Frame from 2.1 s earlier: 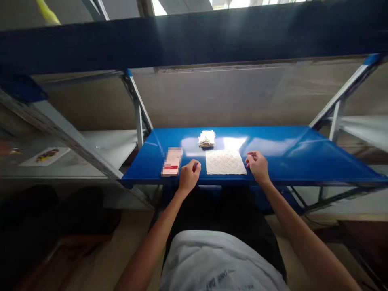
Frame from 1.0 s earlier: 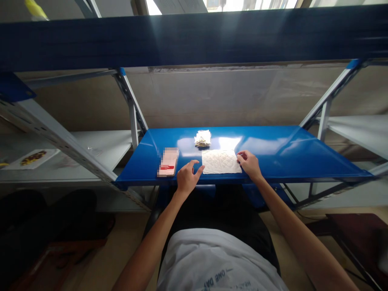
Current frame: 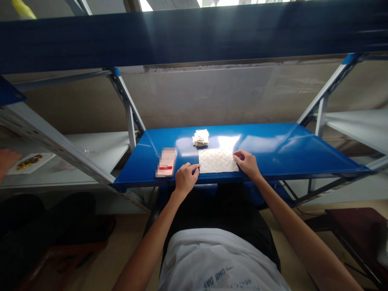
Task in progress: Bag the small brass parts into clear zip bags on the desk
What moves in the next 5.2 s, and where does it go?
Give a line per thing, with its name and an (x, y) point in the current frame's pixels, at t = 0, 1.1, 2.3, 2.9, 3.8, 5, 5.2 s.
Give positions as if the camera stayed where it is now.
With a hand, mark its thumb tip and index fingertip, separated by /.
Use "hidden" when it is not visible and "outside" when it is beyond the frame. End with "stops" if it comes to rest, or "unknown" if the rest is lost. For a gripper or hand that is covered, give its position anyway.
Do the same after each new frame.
small clear zip bag: (201, 137) (201, 137) (201, 137) (202, 136) (207, 152) (209, 156) (210, 156)
left hand: (197, 168)/(200, 165) (196, 168)/(200, 165) (196, 149)/(197, 146) (201, 137)/(196, 136) (207, 152)/(206, 145) (212, 149)/(212, 153) (211, 150)/(212, 154)
right hand: (234, 156)/(233, 157) (236, 158)/(230, 155) (232, 147)/(228, 142) (208, 136)/(208, 132) (212, 148)/(213, 148) (209, 153)/(215, 157) (210, 151)/(216, 155)

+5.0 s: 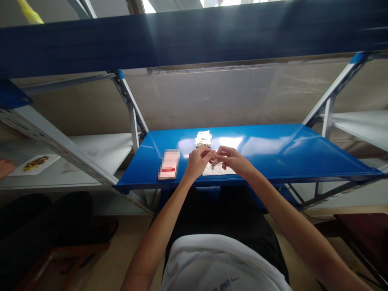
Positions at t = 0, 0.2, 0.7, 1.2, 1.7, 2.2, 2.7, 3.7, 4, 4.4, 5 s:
small clear zip bag: (213, 159) (214, 159) (215, 160) (214, 161) (212, 160) (214, 158) (215, 157) (220, 155) (220, 155) (221, 153) (222, 149)
left hand: (215, 151)/(216, 155) (214, 152)/(215, 156) (215, 153)/(214, 159) (213, 156)/(211, 161) (210, 157)/(208, 155) (211, 156)/(211, 153) (208, 158)/(209, 155) (214, 162)/(214, 153) (209, 161)/(213, 154) (214, 163)/(214, 156) (214, 163)/(214, 158)
right hand: (213, 156)/(219, 159) (214, 154)/(219, 158) (217, 156)/(217, 156) (217, 155)/(218, 156) (216, 151)/(212, 154) (217, 155)/(219, 154) (222, 153)/(225, 154) (221, 151)/(227, 152) (221, 151)/(227, 151) (223, 149)/(227, 151) (225, 145)/(225, 147)

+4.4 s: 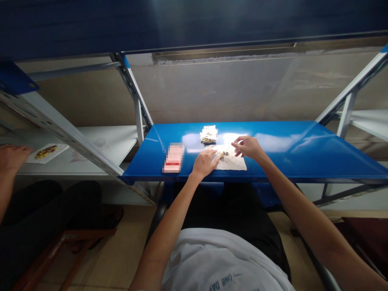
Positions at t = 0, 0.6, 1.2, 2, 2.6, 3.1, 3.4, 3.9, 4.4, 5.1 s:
small clear zip bag: (227, 148) (229, 144) (244, 147) (256, 150) (257, 153) (255, 151) (255, 151) (235, 137) (228, 132) (230, 132)
left hand: (219, 158)/(219, 151) (219, 159)/(219, 153) (220, 158)/(219, 152) (219, 157)/(219, 152) (218, 157)/(219, 153) (216, 157)/(218, 155) (214, 155)/(217, 153) (213, 139)/(211, 132) (205, 136)/(207, 134) (208, 134)/(210, 132)
right hand: (229, 145)/(233, 146) (231, 140)/(232, 142) (247, 142)/(248, 142) (255, 152)/(262, 148) (252, 156)/(254, 152) (250, 152)/(252, 150) (251, 152)/(253, 150) (235, 138)/(235, 136) (228, 133)/(225, 132) (219, 135)/(214, 135)

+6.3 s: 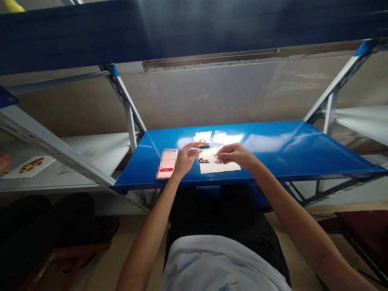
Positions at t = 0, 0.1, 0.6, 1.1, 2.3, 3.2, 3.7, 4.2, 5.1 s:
small clear zip bag: (208, 156) (210, 155) (211, 155) (214, 155) (217, 159) (216, 154) (218, 152) (223, 151) (222, 149)
left hand: (201, 151)/(202, 143) (202, 151)/(204, 142) (218, 155)/(218, 149) (215, 150)/(216, 147) (217, 154)/(219, 154) (212, 152)/(211, 148) (213, 155)/(210, 151) (214, 150)/(216, 145) (216, 153)/(220, 148)
right hand: (218, 155)/(218, 156) (219, 154)/(220, 156) (211, 152)/(215, 157) (211, 149)/(214, 153) (218, 156)/(224, 163) (222, 156)/(219, 151) (225, 150)/(226, 148) (229, 151)/(231, 149) (225, 142)/(228, 146)

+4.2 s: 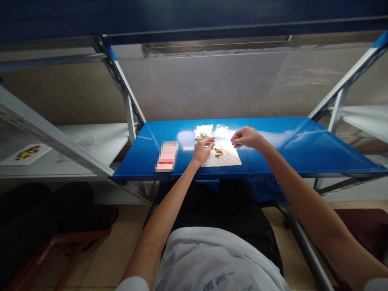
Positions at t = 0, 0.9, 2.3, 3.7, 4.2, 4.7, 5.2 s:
small clear zip bag: (225, 145) (224, 142) (226, 124) (223, 127) stops
small clear zip bag: (204, 132) (204, 132) (204, 132) (205, 128) (210, 147) (211, 148) (218, 152)
left hand: (216, 144)/(218, 138) (217, 147)/(221, 142) (220, 131)/(219, 123) (202, 132)/(201, 124) (207, 146)/(209, 141) (208, 142)/(208, 138) (223, 143)/(223, 145)
right hand: (230, 145)/(233, 143) (228, 135)/(230, 140) (229, 130)/(230, 128) (215, 128)/(216, 127) (215, 145)/(217, 144) (217, 151)/(220, 155) (214, 154)/(220, 157)

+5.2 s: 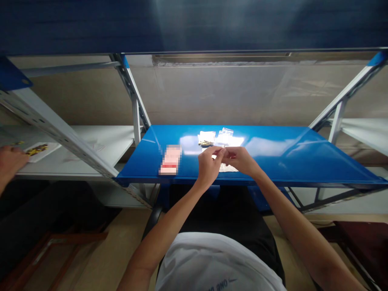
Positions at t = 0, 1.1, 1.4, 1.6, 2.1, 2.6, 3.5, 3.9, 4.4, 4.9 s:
small clear zip bag: (222, 157) (223, 157) (223, 158) (222, 157) (226, 153) (225, 152) (220, 145) (221, 147) (223, 143) (229, 132)
left hand: (226, 149)/(227, 151) (224, 154)/(225, 148) (220, 152)/(222, 151) (216, 153)/(222, 154) (224, 153)/(226, 151) (222, 154)/(220, 147) (215, 149)/(217, 144) (217, 151)/(219, 149) (219, 151)/(220, 151) (219, 136)/(219, 136)
right hand: (218, 158)/(223, 162) (225, 153)/(226, 158) (224, 157)/(225, 161) (227, 158)/(228, 163) (231, 146)/(233, 148) (230, 151)/(230, 152) (226, 141)/(228, 147) (223, 147)/(219, 145) (227, 141)/(227, 141) (234, 132)/(239, 130)

